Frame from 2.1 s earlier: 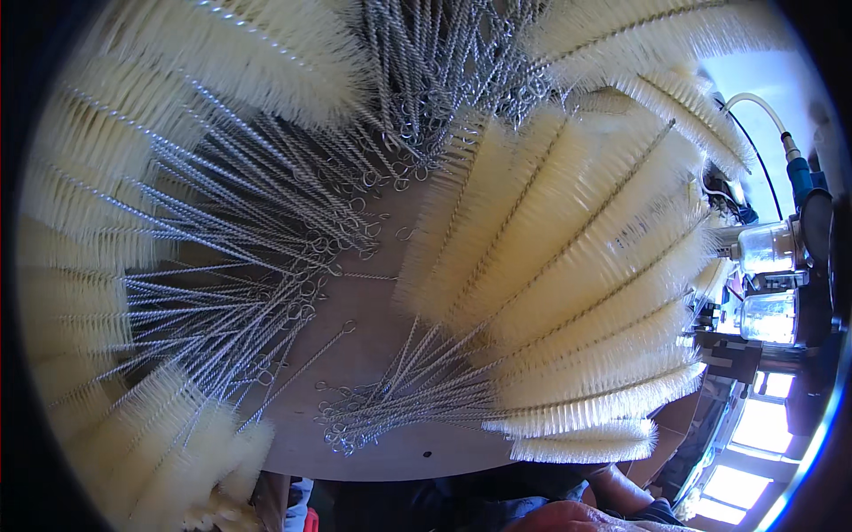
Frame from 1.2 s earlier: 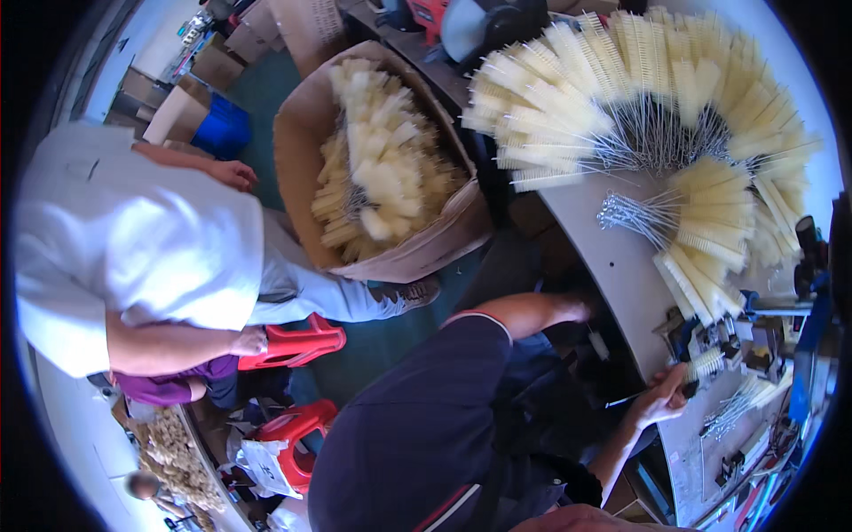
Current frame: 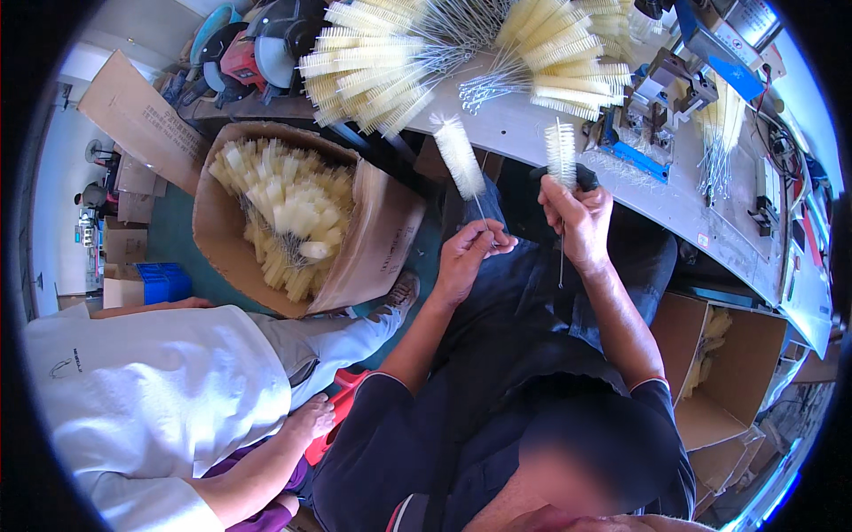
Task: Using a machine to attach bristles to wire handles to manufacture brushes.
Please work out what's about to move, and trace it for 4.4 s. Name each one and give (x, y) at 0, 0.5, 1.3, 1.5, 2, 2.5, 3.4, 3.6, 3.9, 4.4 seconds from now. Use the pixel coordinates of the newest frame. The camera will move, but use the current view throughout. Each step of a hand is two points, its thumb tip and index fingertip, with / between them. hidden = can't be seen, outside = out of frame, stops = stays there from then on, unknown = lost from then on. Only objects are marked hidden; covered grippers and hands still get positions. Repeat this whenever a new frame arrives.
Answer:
bunch of cream bottle brushes: (546, 56) (546, 56) (546, 56) (546, 56) (546, 56) (544, 57) (485, 40) stops
black-handled tool: (580, 178) (577, 189) (653, 238) (722, 195) (733, 121) (735, 190) (667, 138) (648, 127) (617, 111) (617, 94)
cream wire-handled brush: (466, 176) (522, 194) (625, 236) (706, 178) (706, 115) hidden hidden hidden hidden hidden
cream wire-handled brush: (560, 184) (558, 206) (637, 242) (712, 187) (719, 185) (726, 183) (629, 153) (630, 143) (633, 71) (620, 69)
left hand: (488, 231)/(500, 225) (524, 260)/(535, 259) (591, 188)/(592, 195) (590, 150)/(588, 156) (565, 143)/(566, 146) (508, 82)/(494, 40) (532, 90)/(526, 76) stops
right hand: (549, 177)/(547, 197) (534, 207)/(537, 198) (624, 231)/(622, 233) (697, 188)/(700, 209) (721, 121)/(723, 136) (716, 167)/(710, 197) (640, 119)/(624, 133) (640, 112)/(627, 122) (644, 107)/(621, 111) (643, 85)/(607, 78)

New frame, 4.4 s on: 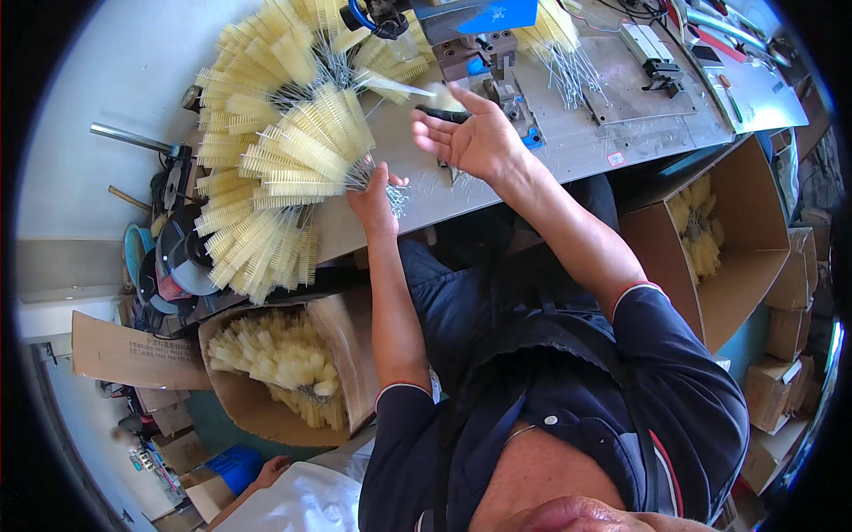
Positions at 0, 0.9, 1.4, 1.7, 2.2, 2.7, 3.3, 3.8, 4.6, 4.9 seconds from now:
bunch of cream bottle brushes: (319, 154) (319, 155) (317, 152) (315, 152) (317, 151) (318, 155) (367, 200) (320, 247) (315, 178) (310, 182)
black-handled tool: (443, 114) (440, 166) (500, 138) (498, 131) (504, 125) (556, 47) (418, 150) (450, 132) (457, 152) (492, 140)
cream wire-handled brush: (426, 94) (469, 155) (527, 141) (526, 136) (531, 131) (560, 62) (540, 66) stops
cream wire-handled brush: hidden hidden hidden hidden hidden hidden (438, 151) (480, 145) (481, 160) (513, 142)
left hand: (385, 165)/(373, 156) (381, 167)/(368, 157) (380, 167)/(366, 159) (379, 166)/(365, 155) (380, 166)/(366, 155) (379, 162)/(371, 157) (445, 213)/(437, 193) (387, 229)/(372, 217) (379, 171)/(364, 163) (375, 173)/(358, 167)
right hand: (457, 87)/(427, 106) (461, 136)/(458, 163) (519, 109)/(513, 133) (513, 105)/(509, 125) (518, 101)/(515, 123) (543, 39)/(552, 68) (418, 153)/(431, 182) (465, 105)/(471, 130) (467, 129)/(472, 164) (508, 114)/(515, 151)

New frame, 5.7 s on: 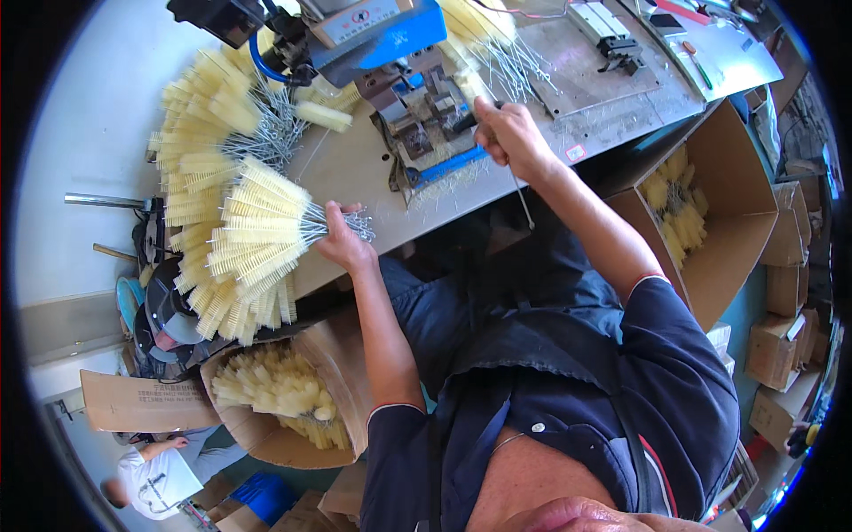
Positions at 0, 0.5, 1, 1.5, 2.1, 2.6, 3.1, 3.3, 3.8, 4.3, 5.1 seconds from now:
bunch of cream bottle brushes: (273, 223) (284, 234) (332, 245) (341, 273) (279, 213) (282, 214) (280, 211) (279, 209) (289, 208) (336, 236) (290, 243)
black-handled tool: (467, 121) (445, 127) (396, 169) (391, 163) (384, 156) (441, 164) (448, 149) (457, 152) (513, 40) (471, 77) (408, 140)
cream wire-handled brush: (487, 122) (478, 73) (478, 73) (478, 73) (478, 73) (478, 73) (478, 73) (478, 73) hidden hidden hidden
cream wire-handled brush: hidden hidden (388, 177) (430, 167) (411, 165) (463, 159) (468, 150) (475, 146) (486, 75) (492, 115) (492, 115)
cream wire-handled brush: hidden hidden hidden hidden hidden hidden hidden hidden hidden (392, 182) (386, 116)
left hand: (334, 204)/(323, 202) (348, 226)/(336, 211) (421, 265)/(409, 228) (412, 289)/(401, 263) (351, 205)/(335, 194) (350, 207)/(333, 196) (351, 206)/(333, 195) (351, 205)/(340, 197) (349, 208)/(337, 202) (411, 262)/(401, 234) (355, 238)/(349, 232)
right hand: (477, 95)/(484, 126) (433, 135)/(437, 155) (378, 175)/(391, 202) (412, 134)/(424, 154) (402, 126)/(392, 147) (453, 133)/(460, 168) (457, 121)/(467, 146) (468, 120)/(476, 150) (481, 57)/(490, 59) (376, 175)/(388, 198) (424, 106)/(406, 133)

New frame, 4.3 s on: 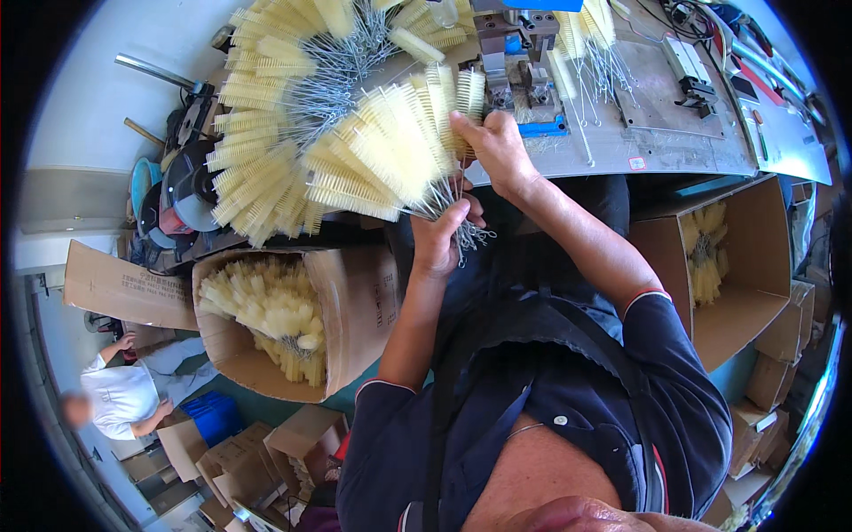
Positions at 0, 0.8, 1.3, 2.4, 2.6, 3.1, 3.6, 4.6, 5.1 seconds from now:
bunch of cream bottle brushes: (397, 157) (342, 153) (340, 132) (344, 131) (367, 142) (455, 145) (459, 143) (318, 143) (320, 140)
black-handled tool: (568, 61) (491, 96) (451, 99) (533, 108) (526, 115) (526, 108) (559, 109) (542, 116) (536, 101)
cream wire-handled brush: (467, 126) (478, 67) (461, 112) (538, 126) (539, 125) (537, 128) (538, 122) (551, 129) (545, 119)
left hand: (464, 205)/(461, 177) (409, 170)/(405, 163) (414, 146)/(407, 142) (410, 149)/(401, 143) (435, 162)/(428, 158) (524, 185)/(523, 186) (538, 189)/(530, 188) (392, 144)/(380, 138) (392, 141)/(380, 137)
right hand: (455, 114)/(457, 140) (518, 71)/(490, 90) (464, 88)/(456, 102) (544, 95)/(546, 115) (544, 95)/(541, 115) (548, 91)/(547, 126) (537, 95)/(527, 121) (551, 107)/(552, 120) (542, 100)/(547, 112)

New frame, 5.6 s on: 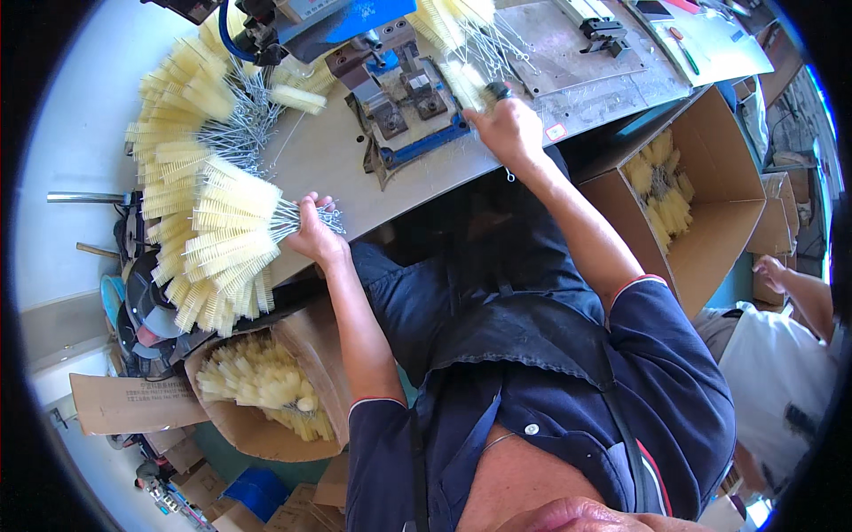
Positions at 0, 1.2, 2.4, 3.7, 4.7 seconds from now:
bunch of cream bottle brushes: (242, 221) (246, 224) (300, 217) (252, 203) (253, 203)
black-handled tool: (498, 90) (521, 26) (356, 153) (383, 123) (424, 123)
cream wire-handled brush: (479, 109) (501, 44) hidden hidden hidden
cream wire-handled brush: hidden hidden (344, 171) (366, 107) (442, 129)
left hand: (308, 199)/(299, 198) (308, 201)/(300, 201) (384, 235)/(377, 210) (327, 198)/(315, 195) (321, 195)/(310, 191)
right hand: (465, 111)/(494, 118) (492, 45)/(498, 55) (333, 176)/(355, 191) (397, 97)/(382, 118) (433, 104)/(437, 133)

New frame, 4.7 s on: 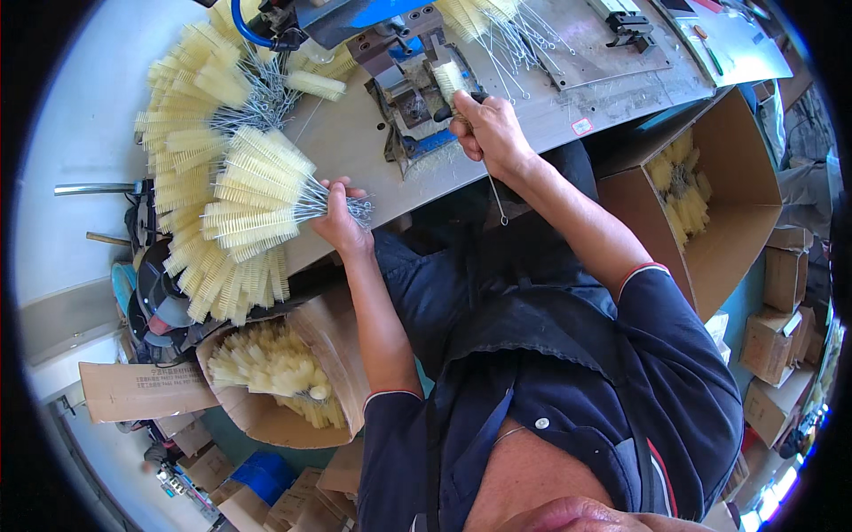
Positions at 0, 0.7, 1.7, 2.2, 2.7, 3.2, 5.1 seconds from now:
bunch of cream bottle brushes: (266, 193) (269, 191) (343, 216) (316, 234) (271, 185) (271, 186) (325, 197)
black-handled tool: (446, 113) (500, 13) (425, 131) (391, 130) (381, 120) (430, 139) (395, 123)
cream wire-handled brush: (465, 120) (479, 40) hidden hidden hidden hidden hidden
cream wire-handled brush: hidden hidden (408, 150) (422, 137) (406, 126) (449, 130) hidden
left hand: (338, 185)/(326, 181) (322, 186)/(319, 177) (429, 263)/(432, 236) (392, 255)/(381, 237) (343, 185)/(333, 178) (340, 189)/(330, 180) (408, 209)/(413, 213)
right hand: (456, 93)/(459, 124) (467, 18)/(492, 42) (394, 134)/(401, 168) (405, 102)/(413, 128) (397, 88)/(386, 109) (440, 108)/(446, 141) (368, 145)/(385, 161)

